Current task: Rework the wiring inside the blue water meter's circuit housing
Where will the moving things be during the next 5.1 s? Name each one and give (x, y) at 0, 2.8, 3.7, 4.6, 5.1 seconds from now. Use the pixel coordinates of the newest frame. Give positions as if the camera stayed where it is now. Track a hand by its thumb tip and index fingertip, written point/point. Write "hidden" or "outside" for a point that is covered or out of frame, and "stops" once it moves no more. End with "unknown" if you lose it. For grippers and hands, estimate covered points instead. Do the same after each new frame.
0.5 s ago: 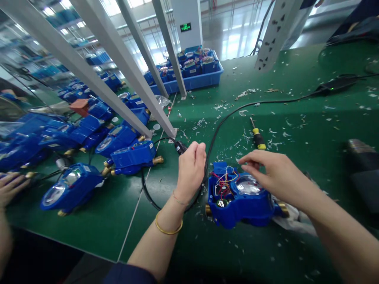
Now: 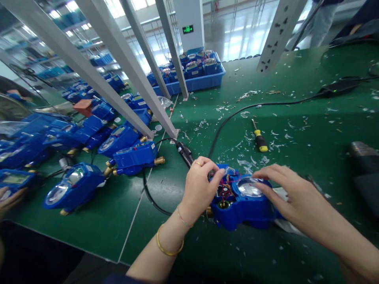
blue water meter: (244, 197) outside (267, 276) stops
blue circuit housing cover: (226, 213) outside outside outside outside
left hand: (220, 169)/(218, 174) outside outside outside outside
right hand: (258, 183)/(254, 182) outside outside outside outside

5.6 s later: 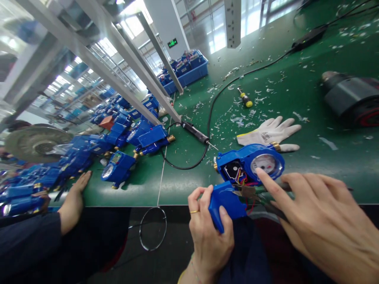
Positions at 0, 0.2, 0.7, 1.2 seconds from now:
left hand: (215, 205)/(211, 186) (213, 202)/(212, 184) (228, 208)/(226, 200) (231, 205)/(232, 212)
right hand: (285, 202)/(259, 173) (282, 203)/(259, 172) (283, 200)/(259, 169) (278, 197)/(256, 169)

